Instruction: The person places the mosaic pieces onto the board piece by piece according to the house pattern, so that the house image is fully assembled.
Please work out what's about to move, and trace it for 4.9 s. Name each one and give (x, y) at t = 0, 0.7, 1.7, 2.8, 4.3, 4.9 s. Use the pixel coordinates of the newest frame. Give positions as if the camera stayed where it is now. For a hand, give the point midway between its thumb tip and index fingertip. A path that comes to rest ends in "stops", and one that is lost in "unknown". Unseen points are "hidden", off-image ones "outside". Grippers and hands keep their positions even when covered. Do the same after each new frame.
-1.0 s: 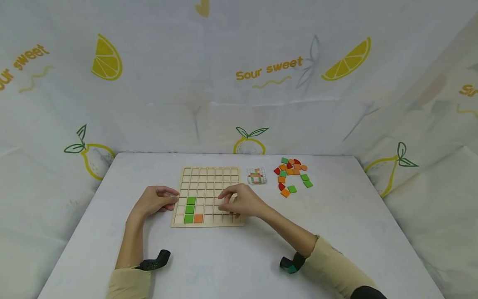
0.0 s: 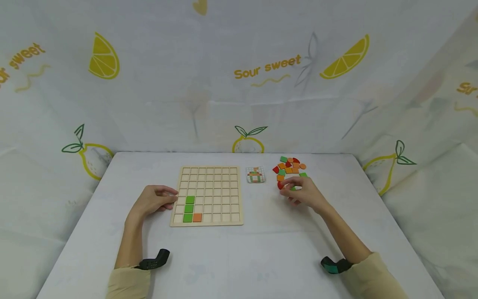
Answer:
orange square tile: hidden (284, 192) (285, 193) (257, 190) (209, 215) (206, 217)
right hand: (287, 189) (291, 194) (292, 196) (264, 194) (216, 218) (214, 221)

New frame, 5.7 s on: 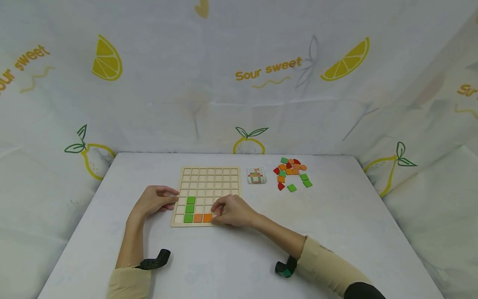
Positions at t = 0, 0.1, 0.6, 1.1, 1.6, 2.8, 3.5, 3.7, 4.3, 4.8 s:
right hand: (217, 219) (219, 217) (236, 202) (261, 185) (287, 179) (298, 189) stops

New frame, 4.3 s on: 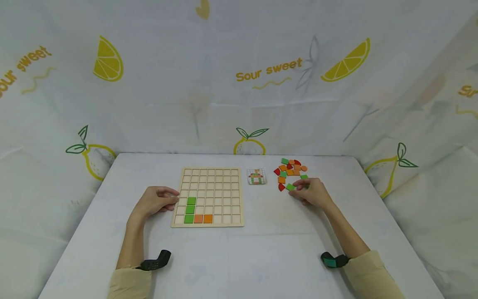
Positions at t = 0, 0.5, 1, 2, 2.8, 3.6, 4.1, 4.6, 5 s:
green square tile: (291, 188) (291, 187) (284, 183) (240, 187) (217, 199) stops
right hand: (298, 190) (299, 189) (292, 186) (247, 190) (224, 202) (225, 204) (229, 200) (257, 181) (291, 173)

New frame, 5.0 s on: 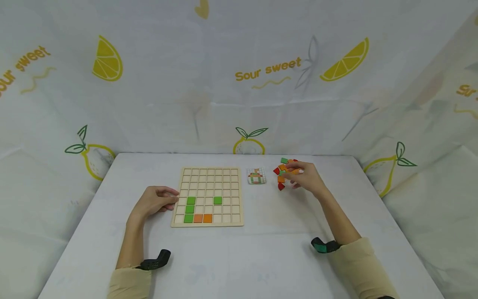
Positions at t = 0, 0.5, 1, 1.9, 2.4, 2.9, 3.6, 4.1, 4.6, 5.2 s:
green square tile: (304, 178) (304, 178) (304, 178) (302, 178) (297, 176) (264, 180) (230, 201) (218, 209) stops
right hand: (290, 172) (310, 173) (309, 177) (309, 180) (303, 178) (271, 184) (234, 204) (223, 212) (223, 212) (226, 208)

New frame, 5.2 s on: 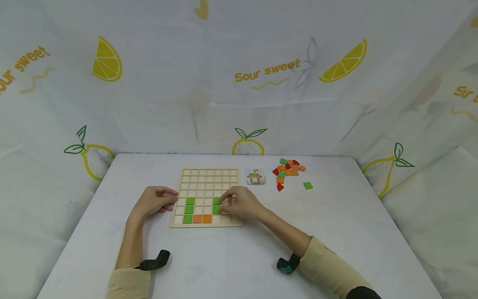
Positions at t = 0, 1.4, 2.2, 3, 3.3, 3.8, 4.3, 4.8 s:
green square tile: (308, 185) (308, 185) (308, 186) (297, 184) (285, 186) (249, 197) (223, 213) (216, 219)
right hand: (225, 208) (310, 184) (314, 187) (302, 185) (290, 188) (253, 201) (227, 216) (220, 222)

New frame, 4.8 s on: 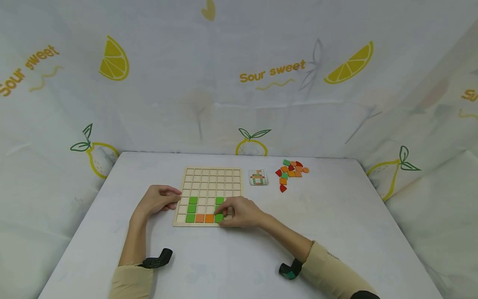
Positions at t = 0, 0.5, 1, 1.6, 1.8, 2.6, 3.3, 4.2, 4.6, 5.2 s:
orange square tile: (283, 181) (283, 181) (283, 181) (283, 181) (283, 181) (283, 181) (283, 182) (283, 181) (262, 177) (226, 183)
right hand: (223, 222) (224, 222) (225, 221) (227, 217) (237, 205) (288, 181) (290, 184) (290, 184) (270, 181) (232, 186)

